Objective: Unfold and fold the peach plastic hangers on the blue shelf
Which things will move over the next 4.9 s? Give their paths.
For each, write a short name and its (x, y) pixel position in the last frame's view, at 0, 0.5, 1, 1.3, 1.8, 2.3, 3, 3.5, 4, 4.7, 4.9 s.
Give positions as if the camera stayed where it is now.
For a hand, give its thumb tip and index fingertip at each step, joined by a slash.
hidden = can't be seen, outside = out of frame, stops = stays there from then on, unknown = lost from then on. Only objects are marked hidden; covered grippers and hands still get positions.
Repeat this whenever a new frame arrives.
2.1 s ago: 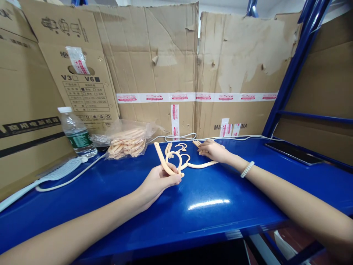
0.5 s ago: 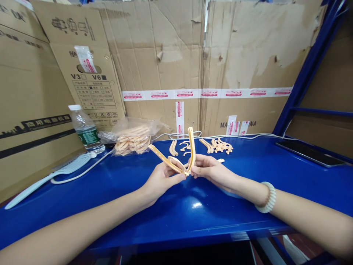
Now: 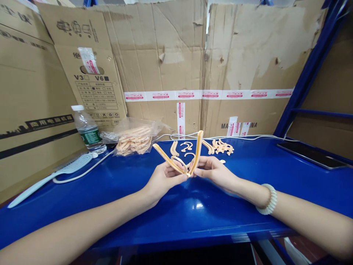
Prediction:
peach plastic hanger: (188, 172) (187, 171) (183, 164) (187, 155) (192, 164) stops
left hand: (190, 178)/(183, 169) (190, 177)/(183, 172) (184, 167)/(177, 165) (172, 155)/(168, 154) (174, 174)/(173, 170) (172, 172)/(175, 170) (171, 170)/(173, 169) (170, 169)/(171, 171) (170, 167)/(173, 166) (172, 167)/(173, 171) (171, 168)/(173, 171)
right hand: (191, 174)/(190, 171) (189, 175)/(191, 175) (201, 160)/(204, 158) (214, 159)/(215, 158) (218, 172)/(218, 169) (215, 169)/(213, 165) (216, 168)/(215, 165) (216, 168)/(216, 165) (215, 167)/(215, 164) (213, 163)/(214, 160) (214, 163)/(214, 160)

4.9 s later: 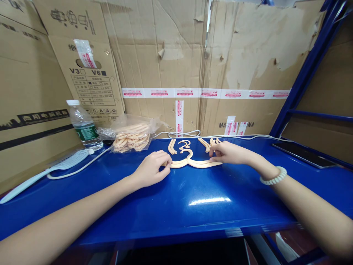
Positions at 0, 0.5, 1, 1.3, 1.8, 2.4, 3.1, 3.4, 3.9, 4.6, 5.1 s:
peach hanger arm piece: (170, 147) (170, 147) (170, 147) (170, 147) (170, 147) (170, 147) (168, 141) (173, 146) (175, 151) (165, 159) hidden
peach hanger hook: (184, 141) (184, 141) (184, 141) (184, 141) (184, 141) (190, 136) (188, 136) (192, 142) (197, 150) (194, 149) hidden
left hand: (168, 165)/(170, 168) (167, 168)/(168, 170) (166, 168)/(167, 170) (166, 167)/(169, 168) (168, 162)/(166, 169) (165, 150)/(173, 151) (166, 145)/(172, 147) (171, 148)/(177, 148) (179, 160)/(176, 157) (180, 166)/(173, 167) (180, 172)/(180, 180)
right hand: (210, 161)/(211, 158) (211, 161)/(211, 158) (211, 161)/(211, 159) (211, 161)/(212, 159) (211, 159)/(210, 158) (194, 143)/(191, 141) (191, 137)/(192, 137) (194, 137)/(197, 140) (200, 146)/(196, 148) (189, 165)/(192, 163) (187, 165)/(190, 166)

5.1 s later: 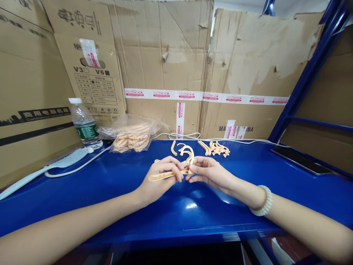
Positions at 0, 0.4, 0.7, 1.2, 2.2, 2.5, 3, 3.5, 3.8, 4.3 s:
peach plastic hanger: (186, 171) (187, 172) (188, 172) (187, 172) (184, 170) (178, 165) (182, 169) stops
left hand: (181, 174)/(180, 183) (183, 176)/(184, 183) (184, 175)/(183, 182) (185, 175)/(183, 180) (183, 172)/(174, 162) (179, 164)/(170, 162) (187, 173)/(183, 170) (182, 170)/(183, 165) stops
right hand: (188, 167)/(191, 169) (187, 168)/(193, 170) (187, 169)/(194, 170) (187, 169)/(195, 170) (189, 164)/(194, 164) (199, 151)/(201, 156) (199, 148)/(196, 149) (205, 151)/(203, 155) (207, 152)/(203, 156) (208, 138)/(208, 137)

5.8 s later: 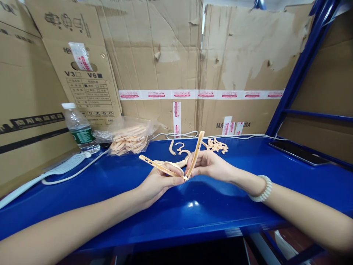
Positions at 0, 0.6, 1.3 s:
peach plastic hanger: (185, 177) (182, 169) (185, 164)
left hand: (187, 183)/(184, 178) (184, 170)/(180, 166) (163, 164)/(162, 161)
right hand: (189, 176)/(190, 169) (184, 174)/(187, 165) (214, 167)/(213, 167)

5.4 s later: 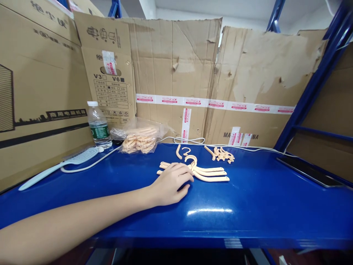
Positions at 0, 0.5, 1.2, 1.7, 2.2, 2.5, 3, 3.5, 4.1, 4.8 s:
peach hanger arm piece: (178, 152) (178, 152) (179, 153) (179, 152) (173, 153) (172, 157) (183, 150) (184, 162) (181, 161) hidden
peach hanger hook: (186, 152) (186, 152) (191, 148) (189, 140) (201, 145) (201, 151) (202, 150) (210, 152) (203, 154) hidden
left hand: (188, 184)/(194, 184) (188, 184)/(194, 184) (178, 150)/(184, 151) (179, 156)/(180, 159) (165, 154)/(175, 158) (169, 158)/(174, 161) (180, 150)/(186, 150) (191, 164)/(186, 148) (186, 164)/(181, 160) (187, 169)/(185, 166)

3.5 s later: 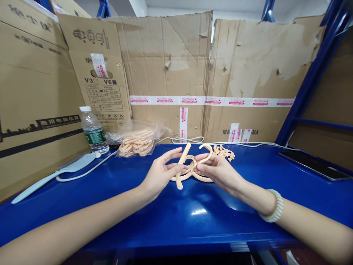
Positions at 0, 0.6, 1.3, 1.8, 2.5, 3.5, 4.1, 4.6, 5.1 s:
peach plastic hanger: hidden (191, 173) (192, 176) (190, 177) (187, 174) (185, 174) (191, 181) (191, 183) (191, 174)
peach hanger hook: (207, 153) (200, 156) hidden hidden hidden hidden hidden hidden hidden
peach hanger arm piece: (211, 154) (211, 154) (211, 154) (211, 154) (210, 150) (199, 144) (201, 159) (203, 162) (206, 157)
left hand: (187, 167)/(183, 150) (183, 168)/(177, 163) (184, 172)/(182, 170) (184, 169)/(177, 166) (193, 179)/(191, 175) (194, 178)/(187, 174) (196, 183)/(190, 180) (194, 186)/(188, 181) (193, 178)/(188, 175)
right hand: (196, 168)/(196, 159) (194, 168)/(191, 170) (194, 171)/(197, 172) (192, 174)/(196, 174) (217, 154)/(211, 156) (200, 163)/(201, 156) (193, 179)/(192, 173) (194, 187)/(193, 179) (192, 179)/(193, 172)

